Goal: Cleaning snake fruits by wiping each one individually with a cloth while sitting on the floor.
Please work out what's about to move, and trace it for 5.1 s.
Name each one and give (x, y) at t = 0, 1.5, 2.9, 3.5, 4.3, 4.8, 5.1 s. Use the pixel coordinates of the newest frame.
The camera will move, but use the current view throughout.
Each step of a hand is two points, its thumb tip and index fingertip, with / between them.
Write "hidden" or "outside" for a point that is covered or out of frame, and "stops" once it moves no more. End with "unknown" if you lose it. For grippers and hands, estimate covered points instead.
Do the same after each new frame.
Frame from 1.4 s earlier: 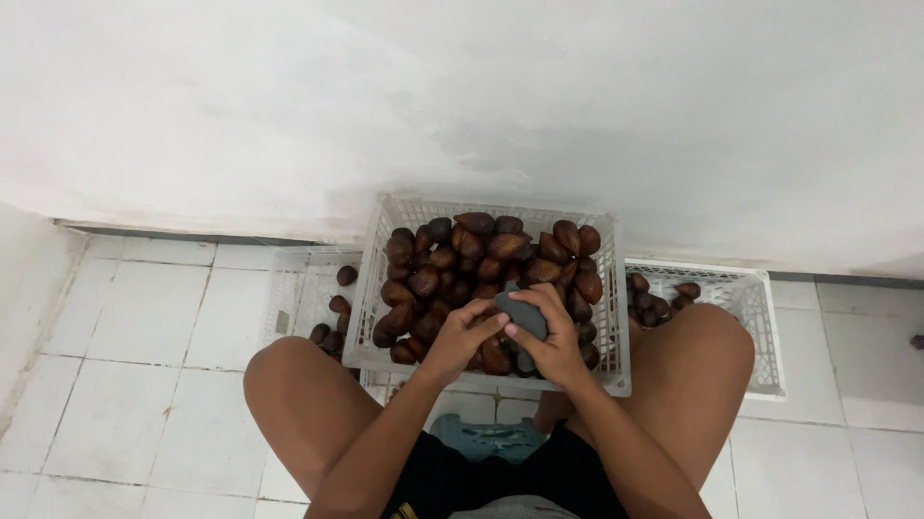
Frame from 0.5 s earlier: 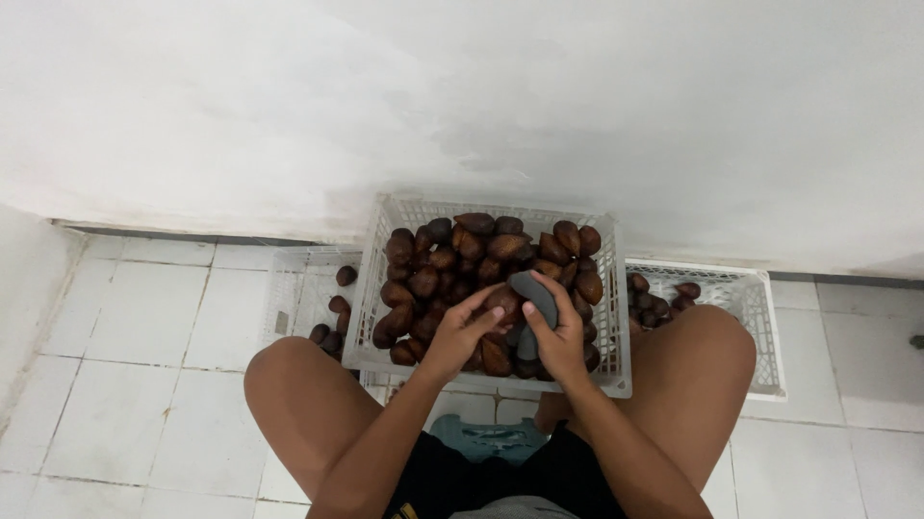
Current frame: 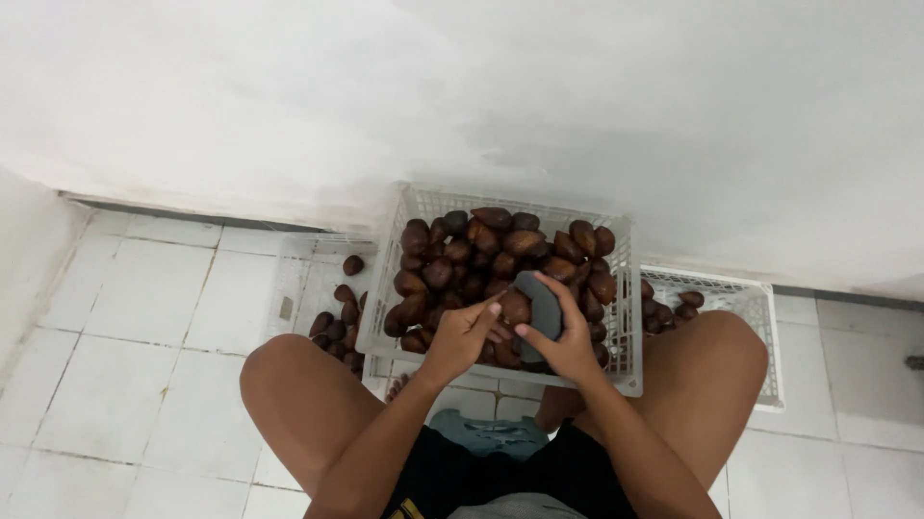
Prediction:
grey cloth: (540, 310) (338, 386) (322, 349) (617, 265) (662, 255) (620, 269) (573, 291)
round brown snake fruit: (514, 307) hidden hidden (333, 299) stops
elongated brown snake fruit: hidden hidden hidden hidden hidden (543, 267) (544, 287)
left hand: (497, 306)/(510, 296) (222, 284)/(215, 269) (295, 279)/(287, 264) (440, 292)/(435, 291) (530, 254)/(529, 229) (543, 279)/(536, 250) (561, 301)/(549, 267)
right hand: (516, 325)/(538, 274) (320, 355)/(348, 363) (300, 342)/(306, 304) (641, 251)/(642, 231) (694, 242)/(675, 233) (624, 268)/(648, 232) (569, 305)/(580, 256)

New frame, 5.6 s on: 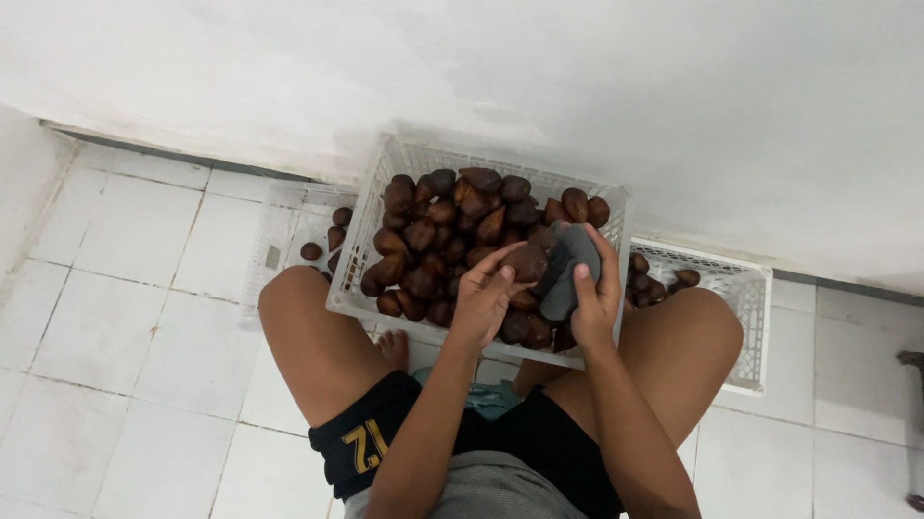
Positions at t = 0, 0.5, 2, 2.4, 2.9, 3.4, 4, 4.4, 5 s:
grey cloth: (569, 265) (569, 271) (560, 272) (543, 264) (545, 295) (567, 270) (554, 271) (562, 267) (558, 279)
elongated brown snake fruit: (525, 262) (522, 265) (516, 267) (516, 277) (529, 270) (537, 255) (516, 268) (526, 271) (536, 297)
left hand: (513, 264)/(521, 242) (518, 277)/(516, 245) (520, 279)/(514, 247) (536, 285)/(525, 260) (532, 282)/(524, 253) (519, 273)/(512, 259) (507, 265)/(506, 252) (526, 284)/(522, 252) (548, 300)/(541, 290)
right hand: (584, 263)/(592, 227) (554, 270)/(583, 234) (548, 268)/(565, 236) (540, 272)/(537, 243) (568, 247)/(551, 234) (545, 267)/(576, 236) (547, 265)/(561, 231) (580, 275)/(570, 234) (598, 262)/(548, 279)

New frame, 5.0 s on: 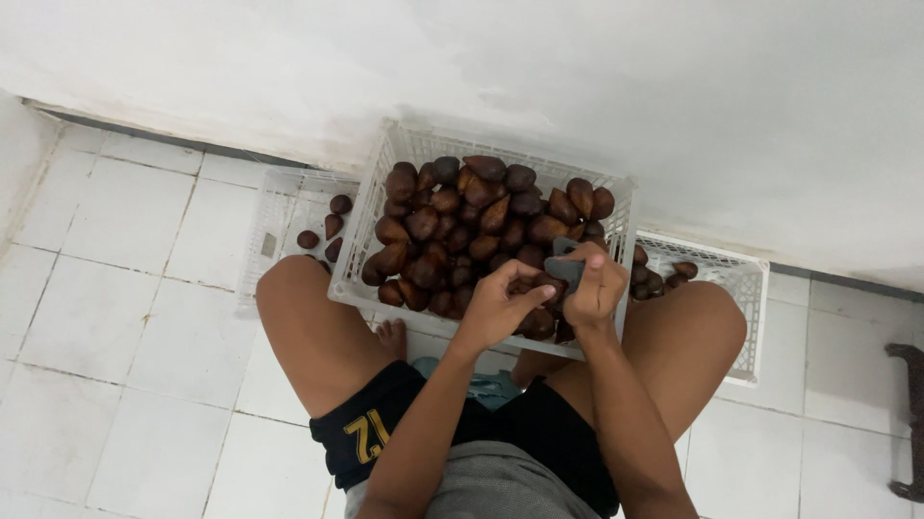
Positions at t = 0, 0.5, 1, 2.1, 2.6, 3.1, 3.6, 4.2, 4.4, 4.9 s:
grey cloth: (564, 267) (550, 249) (581, 263) (582, 261) (568, 264) (553, 260) (542, 264) (563, 258) (526, 255) (536, 261)
elongated brown snake fruit: (540, 285) (526, 287) (553, 278) (538, 287) (529, 284) (516, 257) (527, 274) (502, 258) (502, 273) (523, 275)
left hand: (553, 288)/(545, 278) (533, 278)/(531, 278) (549, 294)/(540, 270) (529, 296)/(526, 278) (517, 288)/(522, 272) (519, 274)/(505, 235) (539, 291)/(519, 265) (518, 271)/(496, 249) (522, 283)/(512, 272) (544, 287)/(528, 269)
right hand: (606, 250)/(554, 267) (569, 283)/(532, 248) (636, 226)/(583, 240) (618, 234)/(599, 225) (556, 250)/(571, 233) (585, 244)/(569, 222) (574, 239)/(546, 240) (608, 246)/(574, 227) (526, 274)/(511, 245) (571, 240)/(536, 242)

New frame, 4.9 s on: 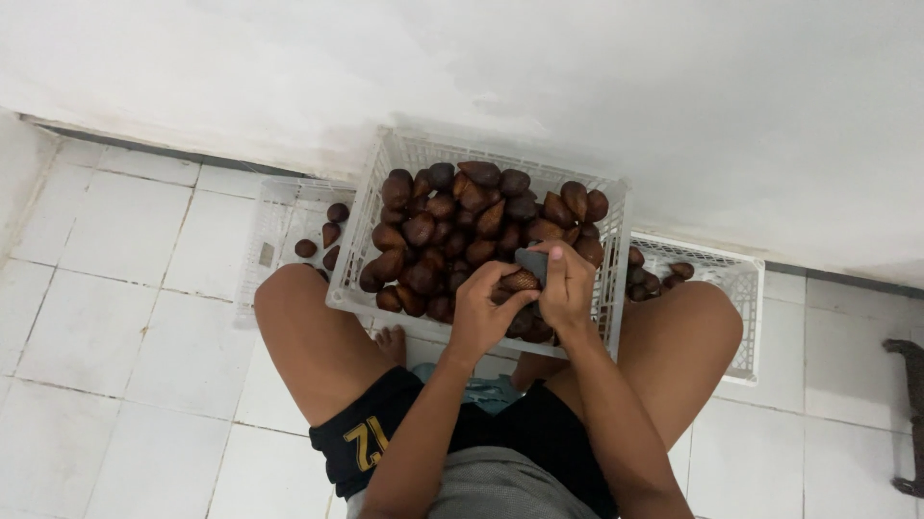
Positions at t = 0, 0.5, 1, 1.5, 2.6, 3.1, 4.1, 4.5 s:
grey cloth: (531, 265) (540, 255) (547, 270) (565, 277) (538, 277) (538, 264) stops
elongated brown snake fruit: (518, 280) (507, 274) (528, 283) (517, 268) (504, 267) stops
left hand: (540, 291)/(524, 273) (520, 273)/(513, 273) (537, 295)/(528, 267) (521, 286)/(511, 251) (516, 282)/(499, 255) (514, 279)/(494, 254) (513, 275)/(491, 253) (512, 275)/(486, 255)
right hand: (565, 244)/(530, 247) (555, 278)/(533, 240) (584, 237)/(543, 249) (596, 262)/(580, 241) (543, 269)/(540, 243) (536, 257)/(532, 234) stops

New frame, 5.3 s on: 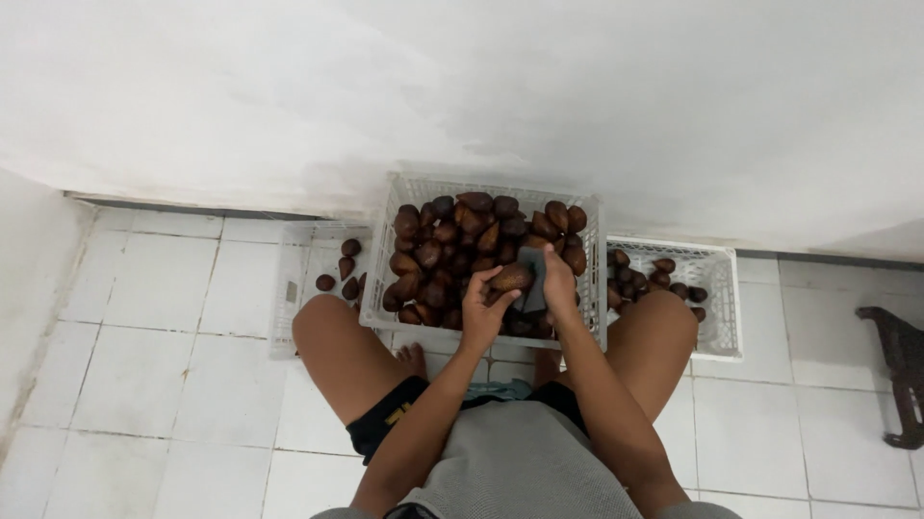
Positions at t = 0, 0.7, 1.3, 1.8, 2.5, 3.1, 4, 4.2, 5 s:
grey cloth: (533, 278) (534, 285) (532, 280) (531, 282) (517, 279) (513, 269) (507, 280) (538, 278) (535, 274)
elongated brown snake fruit: (511, 278) (507, 278) (505, 283) (504, 277) (498, 272) (490, 270) (494, 293) (511, 286) (502, 286)
left hand: (517, 289)/(502, 270) (516, 288)/(501, 271) (511, 295)/(492, 269) (497, 285)/(493, 262) (490, 279)/(492, 256) (485, 277)/(491, 259) (506, 295)/(498, 285) (505, 287)/(498, 277) (498, 290)/(485, 279)
right hand: (539, 238)/(538, 248) (542, 245)/(538, 255) (548, 248)/(543, 245) (556, 253)/(539, 240) (536, 253)/(524, 231) (519, 271)/(513, 242) (512, 268)/(507, 279) (567, 246)/(551, 281) (570, 243)/(538, 246)

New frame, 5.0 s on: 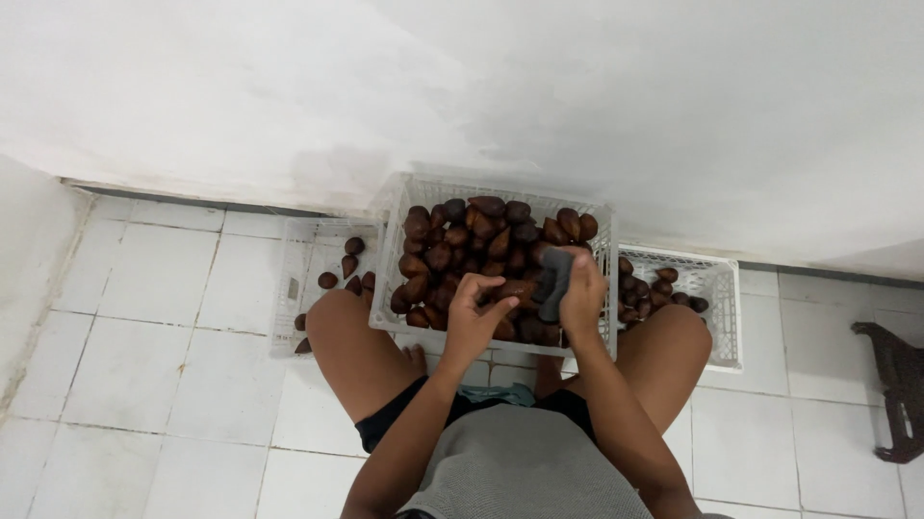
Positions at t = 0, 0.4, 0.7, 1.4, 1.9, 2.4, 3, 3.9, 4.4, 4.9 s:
grey cloth: (552, 283) (537, 284) (551, 283) (547, 268) (552, 282) (541, 308) (515, 284) (545, 290) (517, 288) (544, 280)
elongated brown snake fruit: (517, 293) (524, 298) (524, 293) (519, 294) (526, 292) (524, 298) (493, 294) (523, 294) (494, 302) (507, 286)
left hand: (513, 297)/(500, 285) (530, 303)/(519, 291) (524, 299)/(513, 287) (517, 295)/(506, 284) (524, 301)/(517, 286) (529, 310)/(530, 282) (509, 304)/(504, 292) (523, 307)/(510, 279) (510, 304)/(502, 300) (501, 286)/(497, 275)
right hand: (589, 253)/(555, 254) (564, 261)/(537, 280) (579, 257)/(554, 252) (560, 270)/(540, 253) (581, 237)/(553, 273) (556, 260)/(535, 277) (495, 294)/(503, 272) (571, 248)/(550, 264) (499, 284)/(504, 291) (583, 236)/(549, 257)

